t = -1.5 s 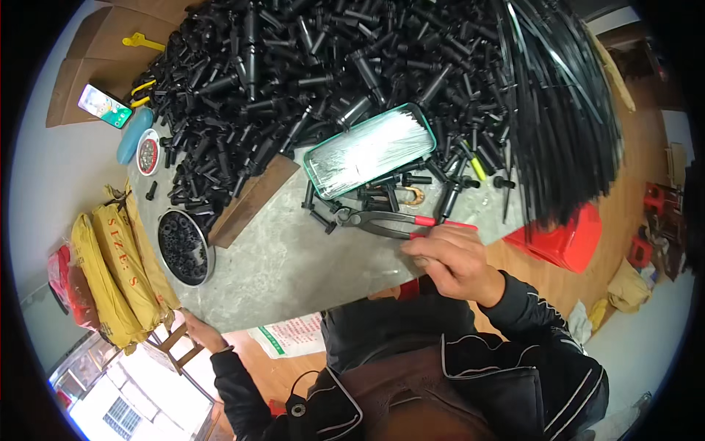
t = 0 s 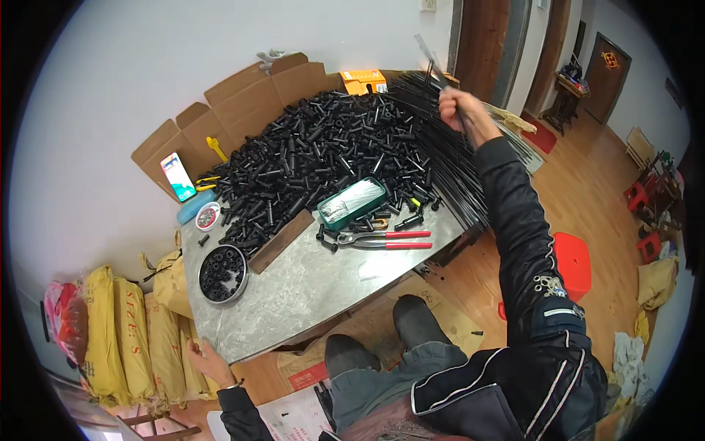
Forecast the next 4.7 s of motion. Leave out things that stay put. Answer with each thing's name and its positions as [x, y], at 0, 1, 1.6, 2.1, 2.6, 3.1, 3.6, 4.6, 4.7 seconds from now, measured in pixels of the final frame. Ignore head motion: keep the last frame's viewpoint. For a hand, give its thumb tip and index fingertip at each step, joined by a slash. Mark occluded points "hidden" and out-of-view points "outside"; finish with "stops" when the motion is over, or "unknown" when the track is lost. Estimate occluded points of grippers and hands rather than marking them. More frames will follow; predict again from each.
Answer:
bundle of black umbrella ribs: [452, 97] [264, 164] [316, 249] [341, 279] [359, 281] [375, 236] [421, 160] [189, 312] [191, 316]
brown wooden block: [281, 241] [281, 241] hidden hidden hidden hidden hidden [268, 249] [268, 249]
left hand: [200, 343]/[192, 339] [248, 85]/[288, 123] [297, 178]/[321, 190] [314, 222]/[333, 217] [324, 218]/[337, 219] [328, 200]/[330, 201] [259, 191]/[279, 192] [180, 289]/[192, 268] [182, 294]/[193, 273]
right hand: [441, 90]/[448, 95] [301, 255]/[302, 266] [353, 308]/[330, 315] [394, 305]/[381, 310] [400, 309]/[395, 316] [412, 268]/[416, 269] [423, 210]/[425, 219] [279, 242]/[278, 236] [278, 243]/[278, 238]

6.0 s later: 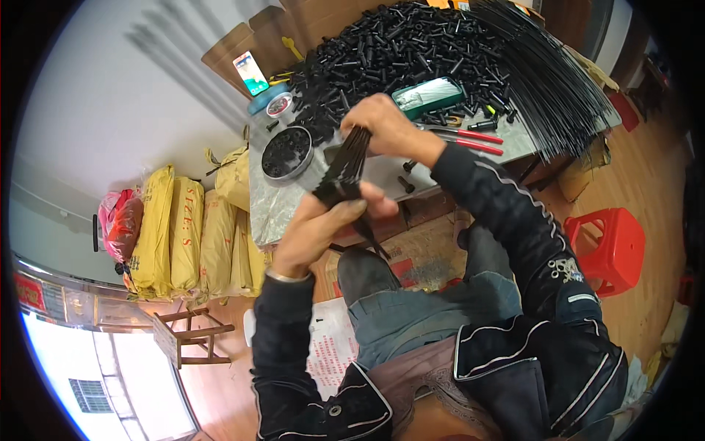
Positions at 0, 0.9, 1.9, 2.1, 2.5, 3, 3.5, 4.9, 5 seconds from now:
bundle of black umbrella ribs: [344, 176] [353, 195] [389, 193] [385, 200] [369, 167] [369, 165] [365, 167] [359, 172] [357, 173]
left hand: [359, 200]/[374, 189] [371, 208]/[378, 203] [410, 236]/[410, 219] [401, 239]/[366, 202] [396, 200]/[392, 166] [363, 154]/[349, 117] [364, 138]/[369, 122] [356, 136]/[361, 121] [354, 135]/[359, 120]
right hand: [354, 142]/[344, 127] [382, 189]/[377, 184] [369, 196]/[359, 205] [382, 198]/[373, 205] [371, 191]/[359, 194] [354, 159]/[353, 167] [346, 173]/[341, 153] [368, 112]/[362, 107] [374, 116]/[367, 110]

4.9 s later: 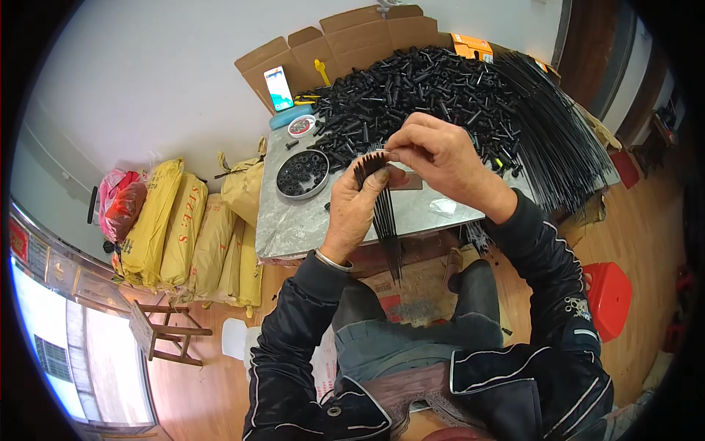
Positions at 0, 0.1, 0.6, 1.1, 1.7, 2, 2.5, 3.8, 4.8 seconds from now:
right hand: [401, 151]/[397, 145] [404, 155]/[400, 149] [406, 156]/[399, 151] [406, 154]/[400, 148] [401, 155]/[398, 151] [401, 155]/[397, 150] [400, 156]/[396, 151] [397, 155]/[392, 150] [394, 168]/[389, 159]

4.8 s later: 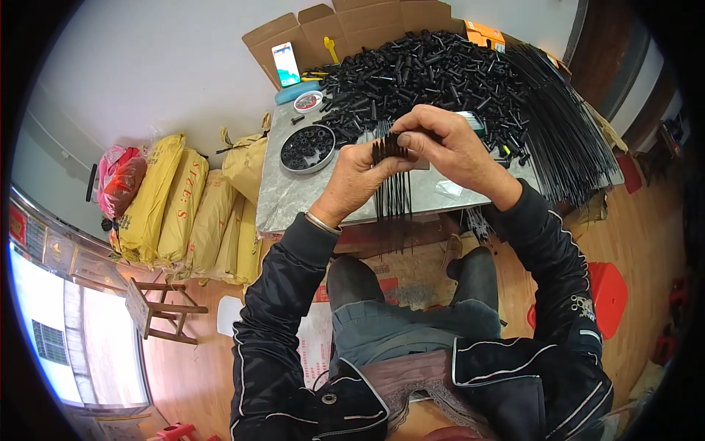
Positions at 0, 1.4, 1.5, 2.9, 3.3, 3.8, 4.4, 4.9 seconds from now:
thin silver wire: [397, 136] [375, 135] [375, 135] [400, 130] [397, 134] [406, 131] [391, 130] [395, 128]
single black umbrella rib: hidden hidden hidden hidden hidden [415, 185] [427, 194] [479, 161]
left hand: [403, 163]/[409, 151] [393, 159]/[393, 155] [393, 158]/[393, 155] [408, 164]/[412, 159] [411, 166]/[415, 157] [409, 163]/[411, 158] [403, 174]/[403, 173] [408, 217]/[406, 198]
right hand: [405, 143]/[400, 133] [387, 137]/[380, 127] [385, 138]/[380, 128] [408, 115]/[401, 106] [406, 141]/[402, 130] [418, 138]/[413, 132] [419, 201]/[416, 201] [526, 107]/[511, 117]

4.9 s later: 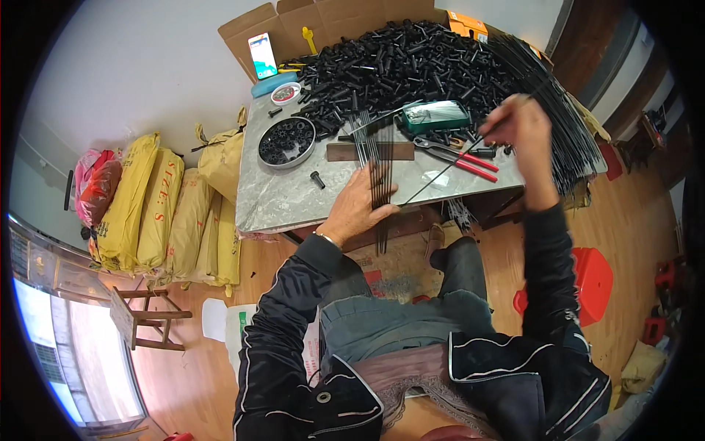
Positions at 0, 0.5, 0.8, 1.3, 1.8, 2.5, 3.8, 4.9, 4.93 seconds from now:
bundle of black umbrella ribs: [378, 176] [384, 176] [388, 180] [381, 202] [386, 189] [384, 185] [371, 194] stops
brown wooden block: [370, 151] [370, 151] [370, 151] [361, 147] [354, 138] stops
thin silver wire: [380, 118] [401, 98] [410, 103] [400, 169] [419, 157] [411, 145] [381, 264] [423, 254] [425, 255]
thin silver wire: hidden hidden hidden hidden hidden hidden [424, 105] [368, 128] [367, 129]
single black umbrella rib: [468, 151] [506, 88] [460, 91] stops
left hand: [395, 209]/[391, 190] [400, 212]/[379, 165] [405, 217]/[379, 178] [406, 242]/[391, 190] [405, 232]/[392, 179] [405, 227]/[384, 176] [398, 233]/[377, 178] [369, 212]/[377, 178] [369, 211]/[377, 178]
right hand: [518, 98]/[502, 107] [535, 87]/[534, 89] [462, 106]/[454, 102] [384, 140]/[373, 132] [372, 128]/[358, 120] [399, 103]/[396, 99] [434, 103]/[433, 100] [376, 124]/[374, 124] [375, 125]/[373, 124]

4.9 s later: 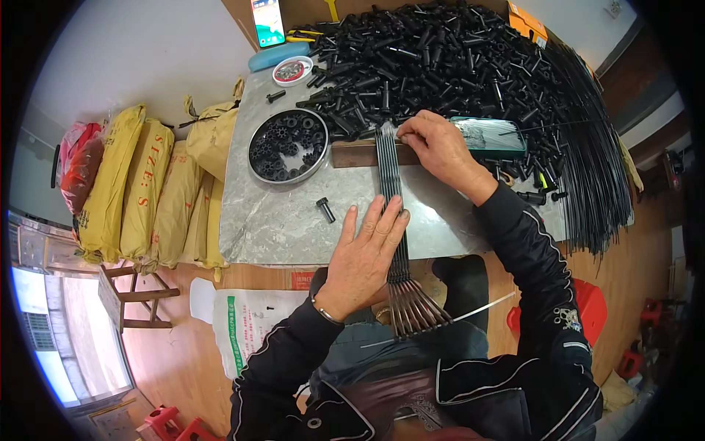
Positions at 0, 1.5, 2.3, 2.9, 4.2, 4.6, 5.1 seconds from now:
thin silver wire: [445, 322] [470, 291] [468, 287] [462, 266] hidden hidden [443, 325]
left hand: [387, 253]/[403, 214] [399, 283]/[411, 215] [400, 266]/[411, 216] [417, 281]/[408, 217] unknown
right hand: [409, 135]/[406, 133] [409, 130]/[403, 127] [413, 124]/[407, 117] [416, 130]/[413, 131] [437, 130]/[428, 125] [428, 136]/[421, 134] [428, 136]/[422, 134]

